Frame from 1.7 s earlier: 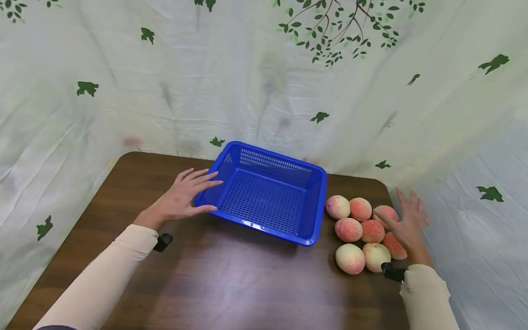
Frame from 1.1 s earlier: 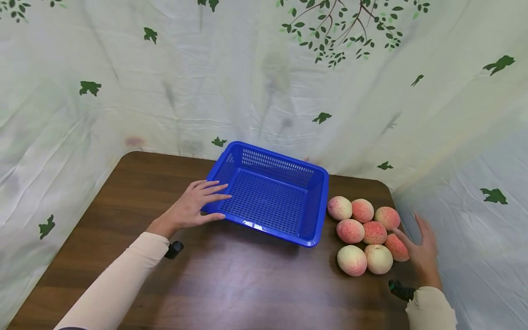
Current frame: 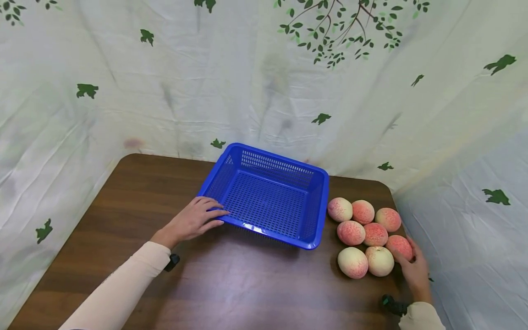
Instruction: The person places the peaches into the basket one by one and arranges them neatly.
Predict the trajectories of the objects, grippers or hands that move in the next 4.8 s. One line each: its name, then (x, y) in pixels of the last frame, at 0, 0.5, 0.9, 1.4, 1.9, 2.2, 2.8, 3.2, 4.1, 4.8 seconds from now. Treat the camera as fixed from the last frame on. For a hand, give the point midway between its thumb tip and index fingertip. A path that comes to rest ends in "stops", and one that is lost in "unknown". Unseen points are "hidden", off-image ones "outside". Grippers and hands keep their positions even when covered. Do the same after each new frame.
pink-red peach: (399, 248) (399, 248) (400, 248) (404, 248) (411, 237) (407, 222) (370, 186) (346, 174) (281, 159) (247, 172)
right hand: (395, 241) (395, 242) (395, 242) (401, 244) (408, 232) (402, 216) (364, 181) (339, 169) (273, 157) (242, 169)

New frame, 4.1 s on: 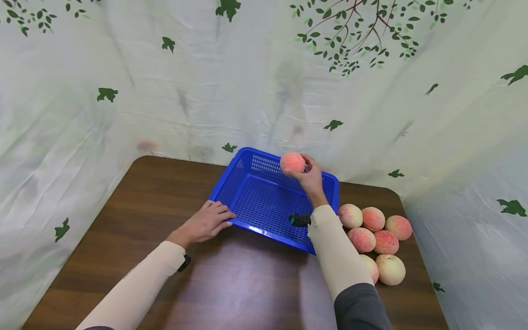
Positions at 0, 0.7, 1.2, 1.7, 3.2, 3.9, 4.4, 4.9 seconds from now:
pink-red peach: (293, 164) (258, 175) stops
right hand: (285, 162) (253, 173) (247, 177) (246, 176) (305, 180) (353, 201) (375, 220) (389, 240)

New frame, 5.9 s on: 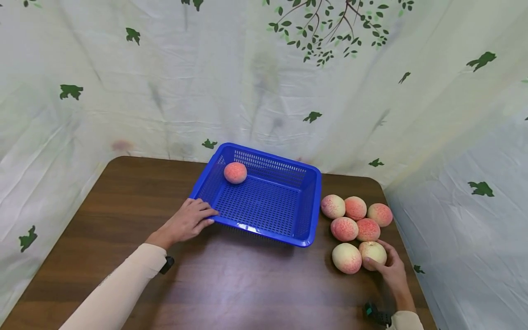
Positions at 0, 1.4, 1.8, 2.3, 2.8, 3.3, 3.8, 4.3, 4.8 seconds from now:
pale yellow peach: (372, 255) (378, 245) (371, 235) (354, 218) (334, 196) (313, 177) (292, 170) (277, 171) (265, 176)
right hand: (364, 247) (372, 238) (366, 227) (348, 212) (328, 190) (308, 172) (286, 166) (272, 167) (258, 172)

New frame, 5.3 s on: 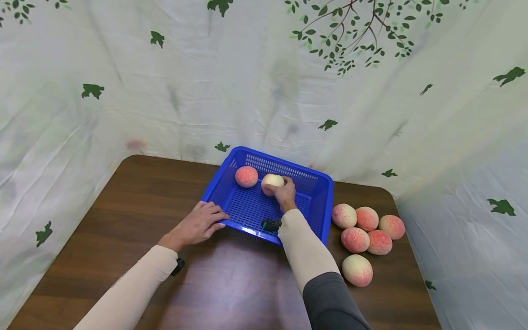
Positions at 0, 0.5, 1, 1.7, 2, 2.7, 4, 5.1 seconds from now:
right hand: (264, 181) (263, 180) (269, 179) (286, 177) (295, 179) (321, 194) (361, 245) (348, 261)

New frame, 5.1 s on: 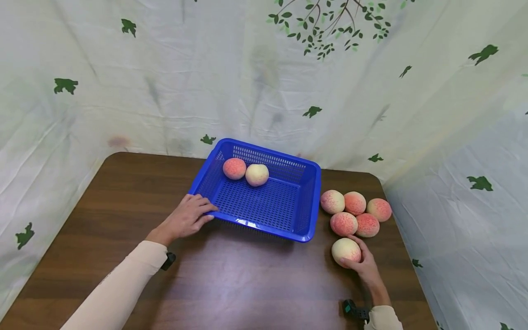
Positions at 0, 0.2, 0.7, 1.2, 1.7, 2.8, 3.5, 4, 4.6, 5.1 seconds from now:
cream peach with pink blush: (346, 252) (346, 252) (347, 253) (347, 247) (347, 231) (318, 187) (306, 171) (296, 167) (287, 177) (283, 181)
right hand: (337, 246) (336, 247) (337, 246) (340, 240) (340, 223) (312, 181) (299, 166) (289, 162) (280, 171) (275, 176)

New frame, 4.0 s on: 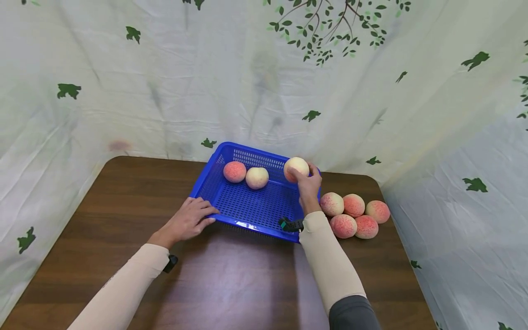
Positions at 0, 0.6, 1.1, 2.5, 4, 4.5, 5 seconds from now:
cream peach with pink blush: (296, 170) (287, 179) (283, 184) (278, 183) stops
right hand: (289, 165) (280, 174) (275, 179) (274, 174) (325, 190) (354, 205) (365, 216)

